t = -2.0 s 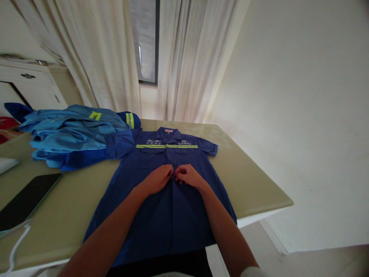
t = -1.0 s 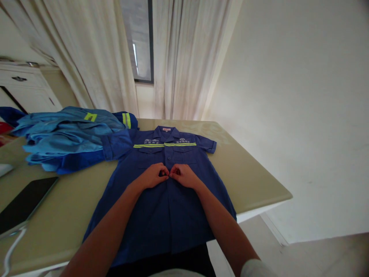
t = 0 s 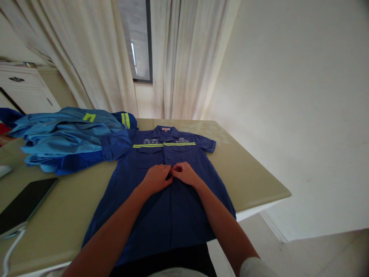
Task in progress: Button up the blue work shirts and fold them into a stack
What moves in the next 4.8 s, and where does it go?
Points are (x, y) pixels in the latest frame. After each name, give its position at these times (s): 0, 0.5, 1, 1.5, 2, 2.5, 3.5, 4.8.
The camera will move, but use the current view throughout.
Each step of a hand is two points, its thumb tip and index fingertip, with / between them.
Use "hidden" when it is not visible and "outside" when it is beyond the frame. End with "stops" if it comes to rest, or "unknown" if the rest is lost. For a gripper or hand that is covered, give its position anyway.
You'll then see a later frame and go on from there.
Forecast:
navy blue work shirt with reflective stripe: (166, 181) (166, 180) (165, 174) (165, 160) (166, 162) stops
left hand: (171, 177)/(170, 175) (169, 177)/(169, 174) (170, 169)/(166, 156) (161, 154)/(165, 155) (162, 163)/(168, 159) (176, 178)/(176, 175) (173, 175)/(174, 175) (175, 168)/(171, 167)
right hand: (172, 173)/(172, 174) (170, 172)/(170, 174) (170, 164)/(169, 156) (172, 148)/(173, 146) (171, 173)/(173, 171) (179, 175)/(179, 173) (180, 174)/(178, 173) (177, 170)/(177, 170)

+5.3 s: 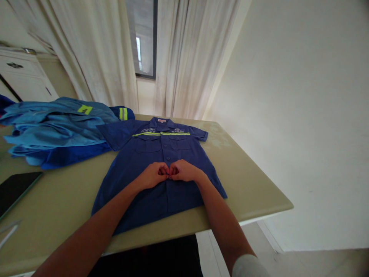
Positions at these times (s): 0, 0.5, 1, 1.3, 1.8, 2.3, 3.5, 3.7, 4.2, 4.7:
navy blue work shirt with reflective stripe: (163, 164) (163, 163) (162, 163) (162, 163) (162, 164) (165, 167) (171, 186) stops
left hand: (169, 177)/(168, 175) (167, 176)/(167, 174) (167, 175)/(165, 174) (167, 174)/(166, 174) (174, 175)/(173, 164) (175, 182)/(177, 166) (126, 149)/(115, 143) (128, 147)/(124, 134) (146, 166)/(149, 151) (116, 147)/(116, 145)
right hand: (171, 179)/(171, 177) (170, 172)/(169, 173) (170, 172)/(169, 173) (170, 173)/(169, 173) (176, 163)/(183, 153) (175, 158)/(180, 150) (184, 178)/(192, 166) (174, 166)/(181, 158) (156, 143)/(163, 140) (160, 129)/(160, 127)

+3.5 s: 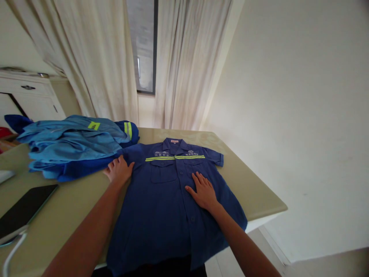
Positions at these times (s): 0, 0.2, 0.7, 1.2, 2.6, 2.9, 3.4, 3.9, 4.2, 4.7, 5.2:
left hand: (132, 160)/(122, 155) (134, 158)/(130, 146) (151, 175)/(153, 161) (123, 158)/(123, 157) (136, 158)/(136, 157) (132, 159)/(127, 155) (130, 158)/(122, 152) (126, 150)/(125, 149) (141, 152)/(140, 149) (133, 153)/(133, 149) (156, 179)/(159, 174)
right hand: (186, 184)/(193, 173) (177, 174)/(182, 166) (159, 153)/(164, 150) (163, 140)/(162, 138) (183, 156)/(182, 154) (183, 161)/(181, 155) (170, 155)/(171, 148) (155, 156)/(151, 150) (154, 158)/(152, 148) (152, 159)/(148, 154) (162, 146)/(158, 147)

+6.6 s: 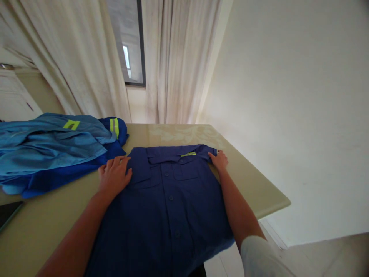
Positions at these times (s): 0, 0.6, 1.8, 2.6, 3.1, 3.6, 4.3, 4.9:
left hand: (131, 169)/(131, 160) (197, 161)/(192, 152) (197, 164)/(197, 158) (197, 164)/(198, 157) (197, 164)/(198, 157) (197, 164)/(198, 157) (186, 150)/(187, 150) (182, 149)/(185, 149)
right hand: (210, 155)/(218, 152) (206, 156)/(214, 148) (201, 153)/(198, 153) (213, 151)/(223, 150) (209, 151)/(211, 151) (202, 153)/(203, 151) (194, 163)/(187, 156) (189, 159)/(194, 146)

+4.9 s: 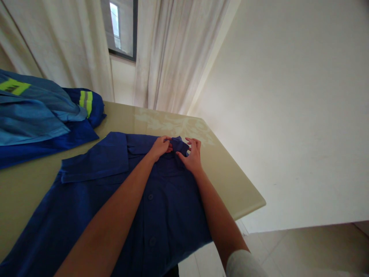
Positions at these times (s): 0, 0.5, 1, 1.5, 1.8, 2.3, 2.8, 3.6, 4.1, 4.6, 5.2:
navy blue work shirt with reflective stripe: (145, 193) (145, 193) (145, 193) (144, 194) (145, 193) (145, 194) (145, 194) (145, 192) (140, 210) (138, 220) (139, 240)
left hand: (170, 140)/(173, 140) (167, 147)/(171, 143) (168, 144)/(170, 141) (170, 143)/(165, 144) (171, 145)/(172, 140) (170, 147)/(176, 141) (176, 147)/(175, 141) (176, 146)/(181, 142) (107, 213)/(116, 197) outside outside
right hand: (177, 152)/(185, 139) (172, 161)/(177, 143) (183, 157)/(177, 154) (180, 152)/(181, 153) (188, 153)/(187, 152) (186, 153)/(186, 153) (188, 150)/(184, 147) (177, 153)/(179, 144) (190, 154)/(189, 148) (221, 243)/(226, 232) (213, 259)/(210, 257)

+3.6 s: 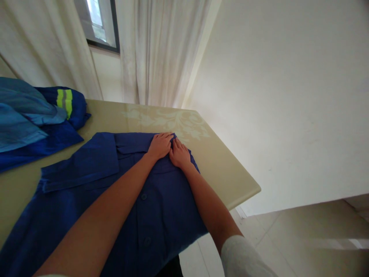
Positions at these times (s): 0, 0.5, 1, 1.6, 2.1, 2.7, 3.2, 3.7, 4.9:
navy blue work shirt with reflective stripe: (138, 192) (130, 211) (129, 221) (130, 239) (130, 171) (138, 192) (141, 210) (131, 229) (207, 133)
left hand: (170, 142)/(174, 137) (96, 219)/(106, 201) outside outside (13, 140)/(22, 137) (38, 218)/(41, 199) (78, 188)/(81, 176) (71, 178)/(68, 170) (62, 185)/(69, 182)
right hand: (170, 148)/(172, 139) (183, 149)/(182, 143) (219, 233)/(223, 221) (212, 249)/(209, 247) (216, 143)/(205, 147) (202, 185)/(204, 175) (192, 162)/(193, 158) (159, 213)/(161, 189) (182, 145)/(183, 139)

